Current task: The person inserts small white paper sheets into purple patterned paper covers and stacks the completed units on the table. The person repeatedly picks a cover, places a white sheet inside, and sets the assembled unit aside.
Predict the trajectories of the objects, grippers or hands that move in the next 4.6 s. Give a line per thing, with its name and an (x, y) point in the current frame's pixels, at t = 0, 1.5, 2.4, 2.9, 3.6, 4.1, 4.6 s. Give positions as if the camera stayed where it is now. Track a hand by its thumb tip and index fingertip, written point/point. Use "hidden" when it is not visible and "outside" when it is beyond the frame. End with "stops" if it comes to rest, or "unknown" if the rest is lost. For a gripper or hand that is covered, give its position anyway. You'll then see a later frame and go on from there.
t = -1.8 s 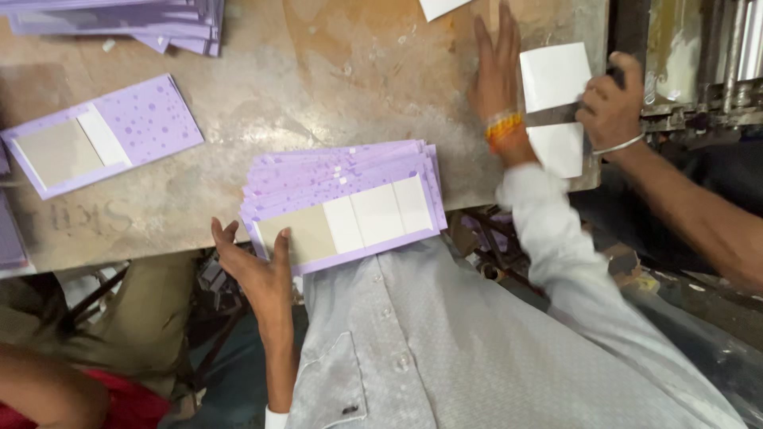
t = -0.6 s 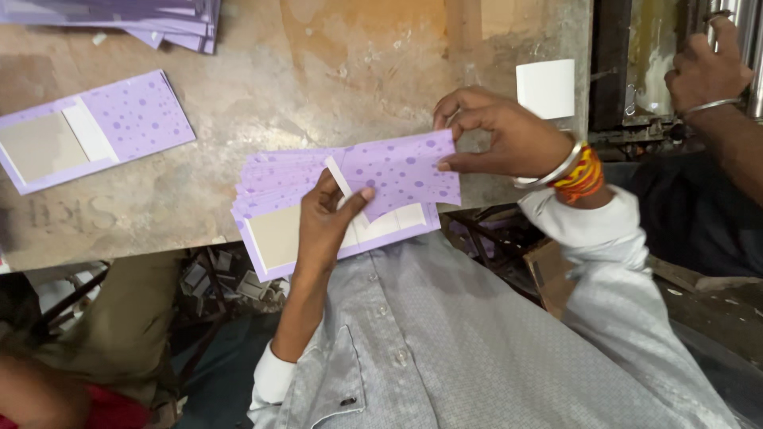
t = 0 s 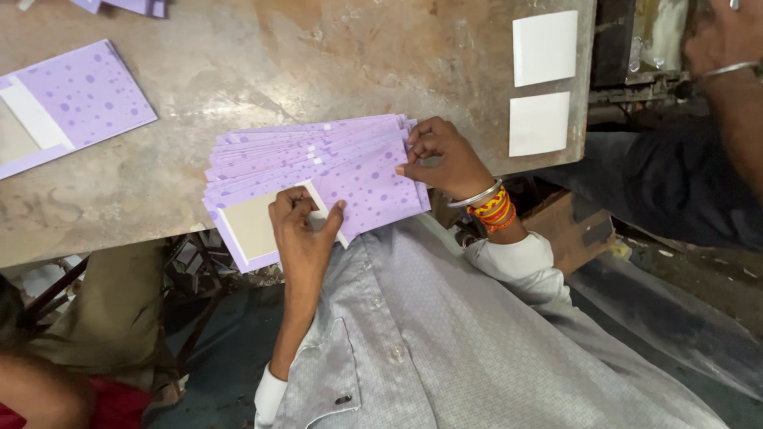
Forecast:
small sheet, white with purple dotted face: (370, 187) (372, 187) (366, 184) (363, 187) (388, 187) stops
left hand: (343, 208)/(324, 205) (341, 208)/(323, 208) (342, 203)/(317, 203) (338, 205)/(291, 178) (248, 202)/(161, 194) (246, 204)/(173, 189) (190, 153)/(168, 139)
right hand: (402, 174)/(409, 155) (401, 173)/(422, 139) (406, 176)/(429, 132) (416, 200)/(449, 122) (427, 142)/(440, 108) (455, 115)/(479, 84) outside

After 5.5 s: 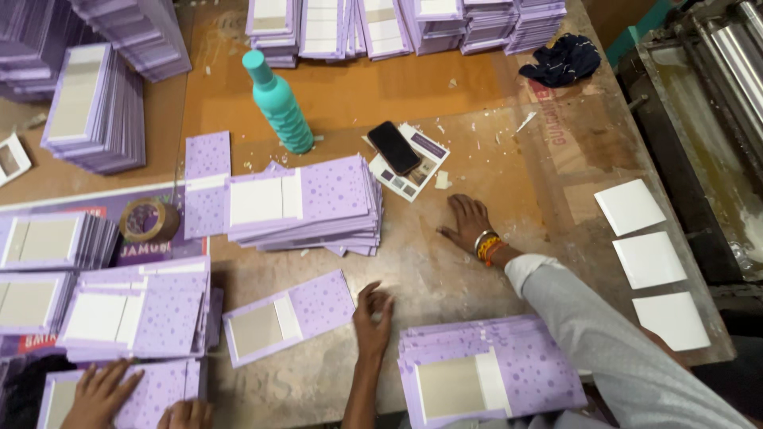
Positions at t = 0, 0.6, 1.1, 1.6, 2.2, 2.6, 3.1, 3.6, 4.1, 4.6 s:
bundle of purple covers with white panels: (325, 26) (325, 26) (328, 3) (331, 11) (327, 14) (330, 15) (327, 13) (329, 5) (330, 60) (418, 206)
left hand: (393, 298)/(378, 281) (348, 38)/(340, 67) (326, 17)/(326, 49) (329, 20)/(311, 52) (330, 17)/(309, 47) (325, 13)/(312, 43) (324, 5)/(319, 34) (342, 16)/(315, 23) (312, 91)/(296, 88) (419, 297)/(361, 288)
right hand: (439, 229)/(452, 197) (454, 228)/(470, 201) (446, 222)/(465, 193) (453, 232)/(470, 204) (450, 235)/(466, 207) (449, 238)/(465, 208) (451, 247)/(466, 215) (442, 235)/(458, 205) (458, 213)/(477, 178) (445, 232)/(447, 209)

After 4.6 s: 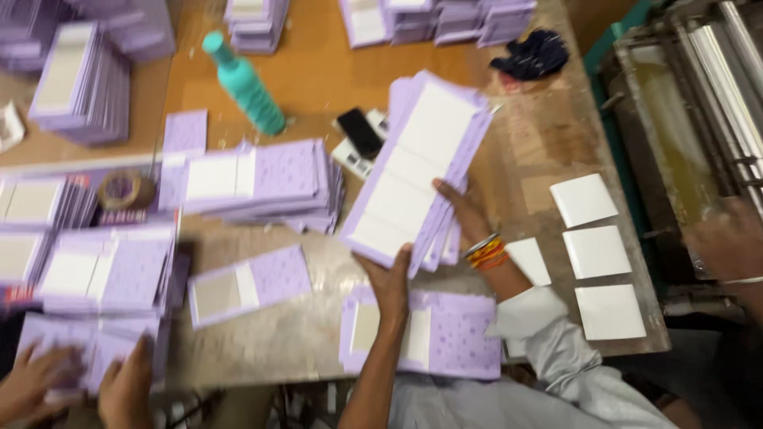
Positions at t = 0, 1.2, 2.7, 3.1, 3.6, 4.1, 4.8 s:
fanned stack of assembled purple covers: (420, 334) (420, 334) (420, 334) (420, 334) (420, 334) (420, 334) (463, 339)
bundle of purple covers with white panels: (417, 169) (438, 227) (416, 228) (424, 229) (428, 255) (425, 252) (433, 250)
left hand: (408, 244)/(355, 234) (387, 257)/(374, 213) (465, 233)/(459, 183) (430, 245)/(436, 195) (404, 253)/(399, 221) (405, 292)/(403, 277) (394, 310)/(400, 298)
right hand: (435, 181)/(441, 165) (478, 235)/(504, 183) (466, 233)/(498, 202) (466, 240)/(493, 196) (471, 241)/(492, 208) (476, 243)/(499, 216) (543, 306)/(516, 281)

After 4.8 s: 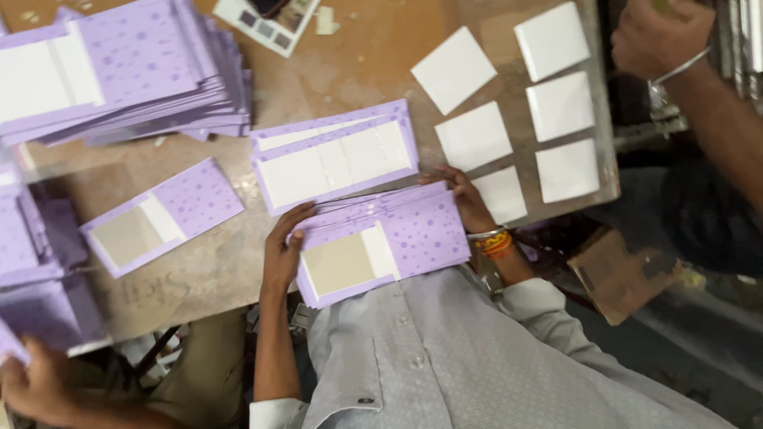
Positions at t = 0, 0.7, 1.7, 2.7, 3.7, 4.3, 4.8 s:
small sheet, white with purple dotted face: (473, 136) (473, 136) (473, 136) (485, 135) (392, 226) stops
fanned stack of assembled purple covers: (381, 242) (364, 233) stops
purple cover with white panels: (337, 164) (337, 164) (353, 221) (342, 234) (354, 234) stops
left hand: (304, 229)/(313, 211) (260, 199)/(228, 194) (294, 277)/(237, 238) (287, 265)/(257, 250) (366, 238)/(353, 238) (374, 235)/(355, 237) (375, 235)/(355, 239)
right hand: (463, 186)/(436, 163) (427, 142)/(442, 110) (436, 215)/(446, 162) (501, 121)/(502, 115) (412, 219)/(426, 215) (421, 215)/(434, 210) (424, 212)/(444, 192)

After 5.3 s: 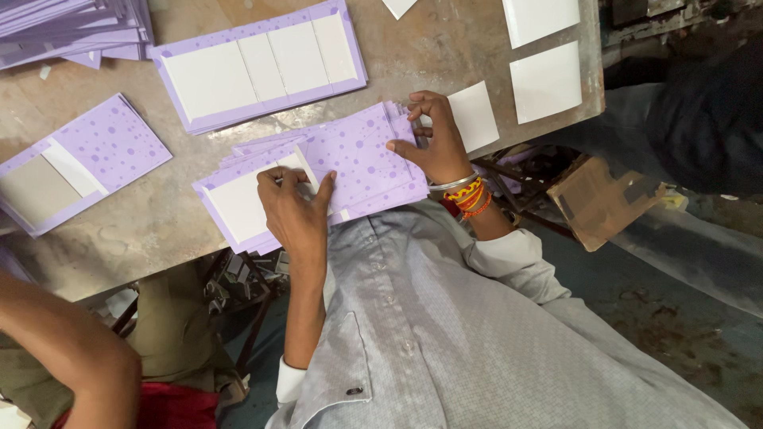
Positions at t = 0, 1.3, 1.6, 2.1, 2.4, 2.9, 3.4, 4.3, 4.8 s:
small sheet, white with purple dotted face: (542, 17) (542, 17) (542, 17) (542, 17) (542, 17) (542, 17) (542, 17) (542, 17) (573, 23)
purple cover with white panels: (260, 67) (260, 67) (271, 73) (268, 59) (269, 52) (306, 151) (336, 196) (323, 198) (323, 198)
left hand: (334, 178)/(307, 183) (320, 187)/(278, 165) (206, 123)/(158, 103) (221, 111)/(149, 69) (219, 104)/(143, 69) (219, 205)/(129, 157) (266, 211)/(203, 196) (206, 205)/(135, 202) (262, 205)/(212, 180)
right hand: (391, 146)/(414, 115) (400, 53)/(417, 7) (362, 48)/(368, 12) (345, 36)/outside (341, 23)/outside (411, 98)/(431, 23) (383, 118)/(376, 91) (593, 23)/outside (622, 3)/outside

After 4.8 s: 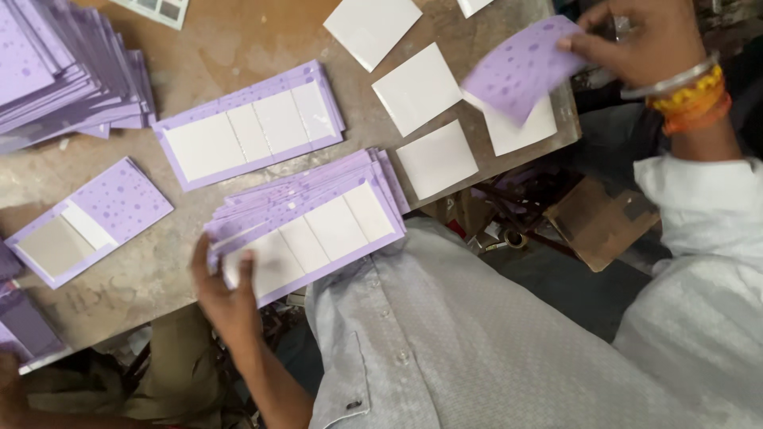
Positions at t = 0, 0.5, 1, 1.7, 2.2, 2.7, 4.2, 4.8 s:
small sheet, white with purple dotted face: (525, 69) (367, 213) (363, 214) (363, 214) (363, 214) (363, 215) (375, 198) (375, 198)
purple cover with white panels: (249, 127) (249, 127) (249, 127) (249, 127) (249, 127) (249, 127) (265, 121) (278, 116)
left hand: (253, 255)/(206, 235) (349, 254)/(340, 229) (345, 239)/(328, 233) (341, 238)/(324, 242) (339, 236)/(322, 240) (340, 236)/(322, 241) (227, 171)/(177, 157) (210, 159)/(154, 136)
right hand: (566, 49)/(575, 36) (392, 207)/(402, 199) (387, 203)/(402, 196) (383, 203)/(397, 194) (381, 201)/(401, 176) (383, 201)/(405, 172) (352, 114)/(359, 69) (359, 103)/(365, 62)

